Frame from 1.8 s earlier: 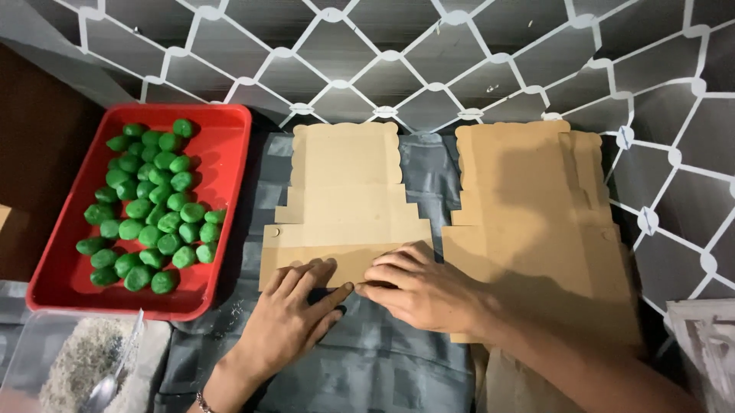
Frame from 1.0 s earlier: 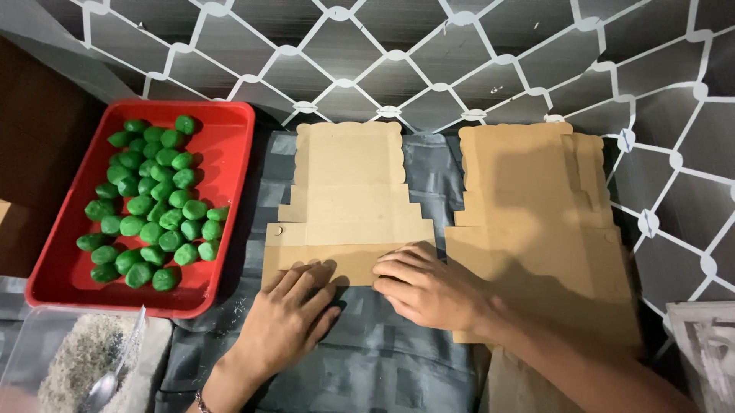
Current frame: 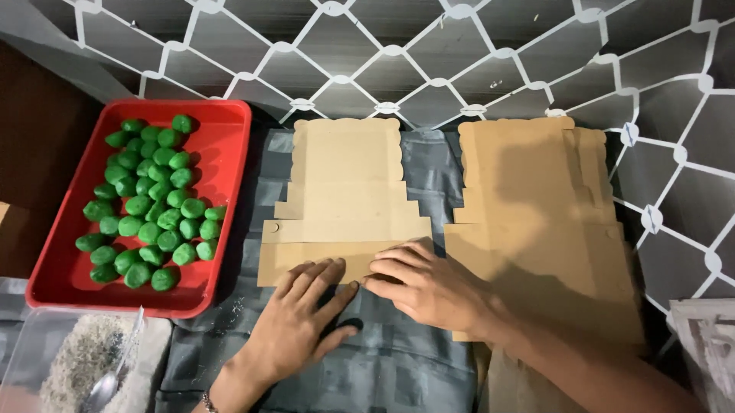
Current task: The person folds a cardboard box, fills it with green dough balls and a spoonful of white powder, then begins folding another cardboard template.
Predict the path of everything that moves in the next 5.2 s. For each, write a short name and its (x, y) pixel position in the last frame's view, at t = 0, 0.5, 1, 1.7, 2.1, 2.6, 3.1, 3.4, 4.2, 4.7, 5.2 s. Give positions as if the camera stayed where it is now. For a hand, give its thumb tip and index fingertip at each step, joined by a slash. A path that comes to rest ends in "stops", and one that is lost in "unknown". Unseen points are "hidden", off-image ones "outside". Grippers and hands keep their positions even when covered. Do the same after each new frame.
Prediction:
left hand: (358, 325)/(354, 285) (351, 317)/(352, 281) (341, 302)/(335, 274) (360, 322)/(352, 286) (351, 312)/(343, 280) (358, 321)/(348, 286) (357, 323)/(353, 284) (344, 305)/(338, 281) stops
right hand: (388, 283)/(370, 285) (384, 277)/(378, 280) (390, 277)/(381, 282) (389, 286)/(380, 286) (387, 287)/(382, 287) (385, 288)/(380, 287) (383, 289)/(375, 286) (383, 286)/(374, 283) (388, 279)/(383, 267) (388, 278)/(378, 274) (388, 281)/(374, 281)

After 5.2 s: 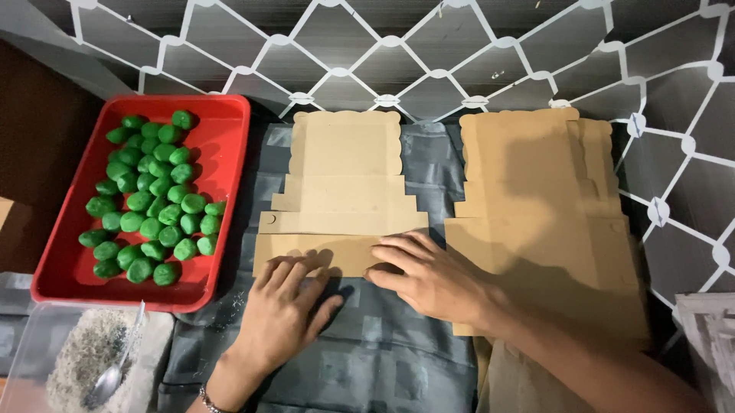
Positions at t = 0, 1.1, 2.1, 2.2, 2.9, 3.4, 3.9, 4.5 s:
left hand: (342, 298)/(336, 275) (340, 297)/(337, 271) (335, 287)/(324, 268) (343, 297)/(335, 262) (358, 318)/(351, 274) (355, 315)/(352, 274) (361, 321)/(356, 272) (352, 319)/(347, 276)

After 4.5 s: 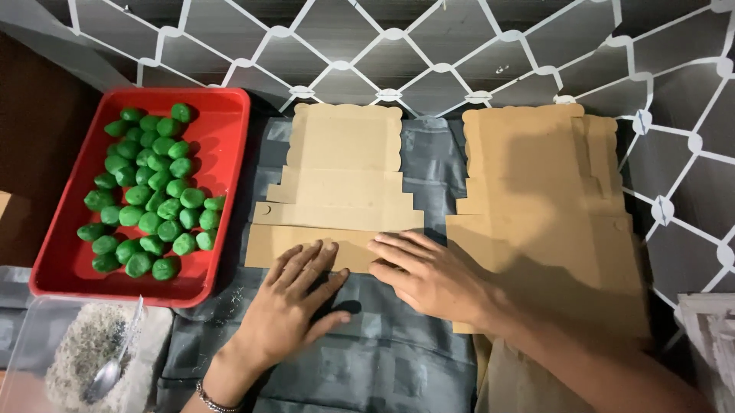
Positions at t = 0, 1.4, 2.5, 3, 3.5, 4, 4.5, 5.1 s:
left hand: (352, 316)/(346, 273) (356, 317)/(349, 268) (310, 272)/(296, 268) (335, 296)/(314, 266) (331, 291)/(313, 264) (336, 299)/(318, 268) (351, 312)/(340, 269) (346, 315)/(329, 262)
right hand: (387, 274)/(375, 271) (383, 280)/(379, 276) (381, 276)/(376, 277) (384, 274)/(377, 277) (372, 294)/(371, 276) stops

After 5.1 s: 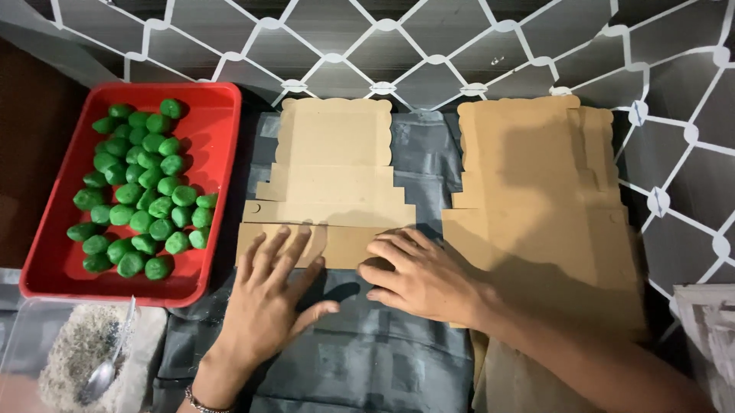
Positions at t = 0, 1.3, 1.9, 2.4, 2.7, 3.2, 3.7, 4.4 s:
left hand: (343, 312)/(325, 259) (350, 316)/(340, 263) (335, 296)/(320, 261) (335, 302)/(332, 259) (329, 294)/(318, 267) (345, 308)/(335, 267) (351, 322)/(346, 271) (336, 299)/(322, 263)
right hand: (368, 295)/(366, 271) (370, 296)/(360, 271) (371, 291)/(371, 274) (377, 274)/(373, 269) (374, 275)/(385, 274) (365, 294)/(372, 277) (365, 301)/(362, 270) (366, 287)/(381, 272)

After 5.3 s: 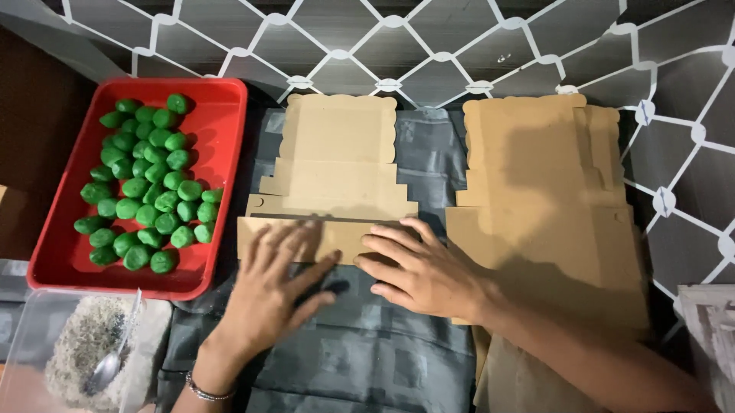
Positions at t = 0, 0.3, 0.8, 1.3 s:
left hand: (335, 294)/(334, 252) (325, 285)/(316, 253) (345, 302)/(337, 265) (355, 314)/(350, 262)
right hand: (372, 283)/(364, 263) (379, 264)/(387, 260) (374, 277)/(372, 261) (372, 288)/(365, 270)

